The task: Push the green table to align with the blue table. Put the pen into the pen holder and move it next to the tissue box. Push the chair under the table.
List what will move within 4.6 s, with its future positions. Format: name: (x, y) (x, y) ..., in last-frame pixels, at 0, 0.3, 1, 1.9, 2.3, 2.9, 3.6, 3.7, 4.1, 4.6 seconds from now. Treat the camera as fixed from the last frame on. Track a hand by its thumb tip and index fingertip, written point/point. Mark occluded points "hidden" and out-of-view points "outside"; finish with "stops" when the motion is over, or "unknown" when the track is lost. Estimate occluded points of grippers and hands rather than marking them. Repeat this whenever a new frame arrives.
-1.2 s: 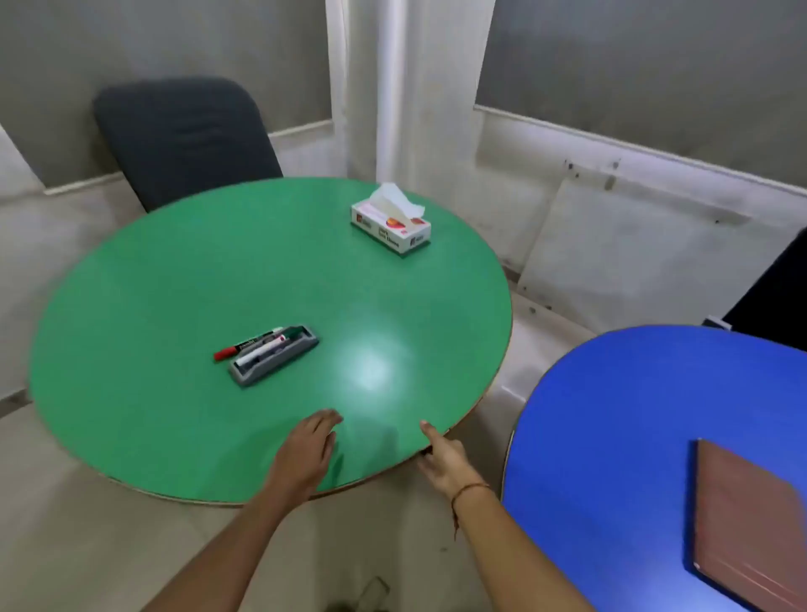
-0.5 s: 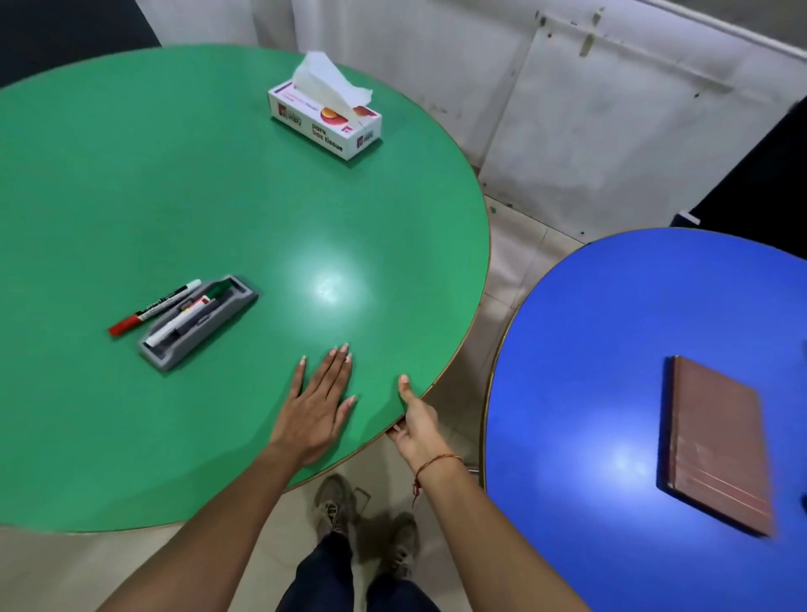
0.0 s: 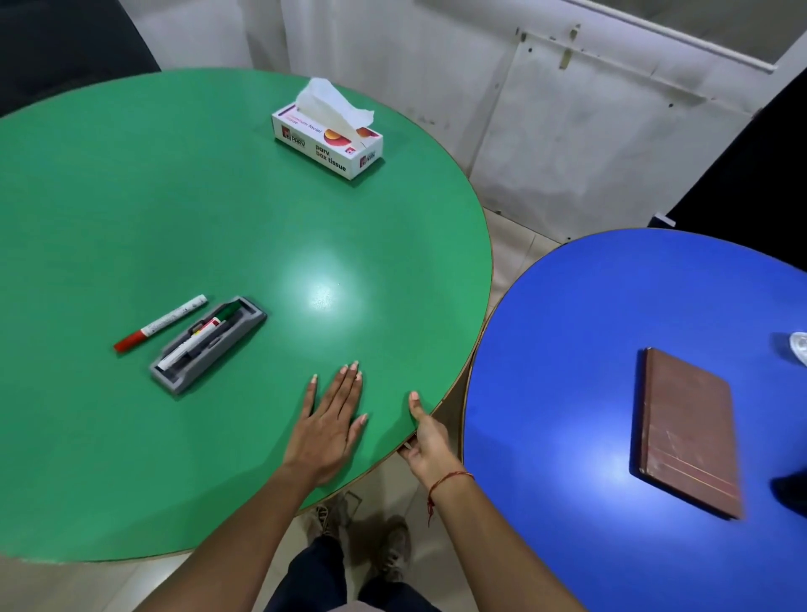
round green table: (195, 280) (191, 284) (230, 280) stops
red-capped marker pen: (160, 324) (160, 324) hidden (193, 283) (221, 265) (294, 156) (298, 155) (298, 155) (298, 155) hidden
gray pen holder tray: (209, 346) (209, 346) (156, 329) (193, 274) (216, 260) (297, 156) (305, 162) (305, 162) (305, 162) hidden
left hand: (364, 412)/(354, 373) (356, 409)/(348, 374) (190, 363)/(188, 327) (178, 293)/(175, 261) (192, 272)/(189, 235) (273, 154)/(272, 135) (136, 121)/(138, 114) (26, 106)/(35, 102) outside outside
right hand: (404, 395)/(398, 406) (415, 414)/(409, 429) (176, 308)/(172, 308) (226, 294)/(218, 282) (243, 277)/(251, 237) (306, 168)/(324, 144) (182, 141)/(194, 132) (92, 123)/(106, 116) outside outside

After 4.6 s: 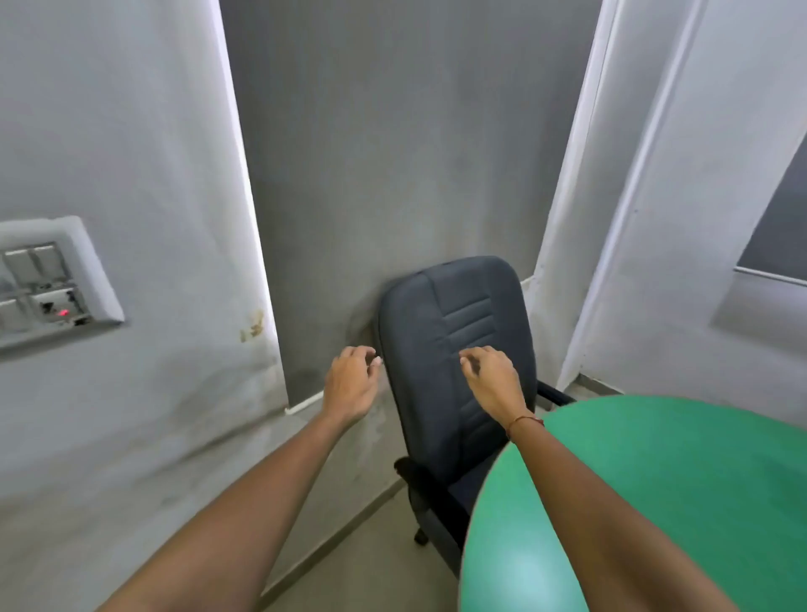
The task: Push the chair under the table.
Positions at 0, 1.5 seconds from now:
dark gray office chair: (460, 366) (480, 384)
left hand: (375, 357)/(372, 353) (453, 314)/(425, 305)
right hand: (465, 360)/(464, 356) (448, 278)/(452, 287)

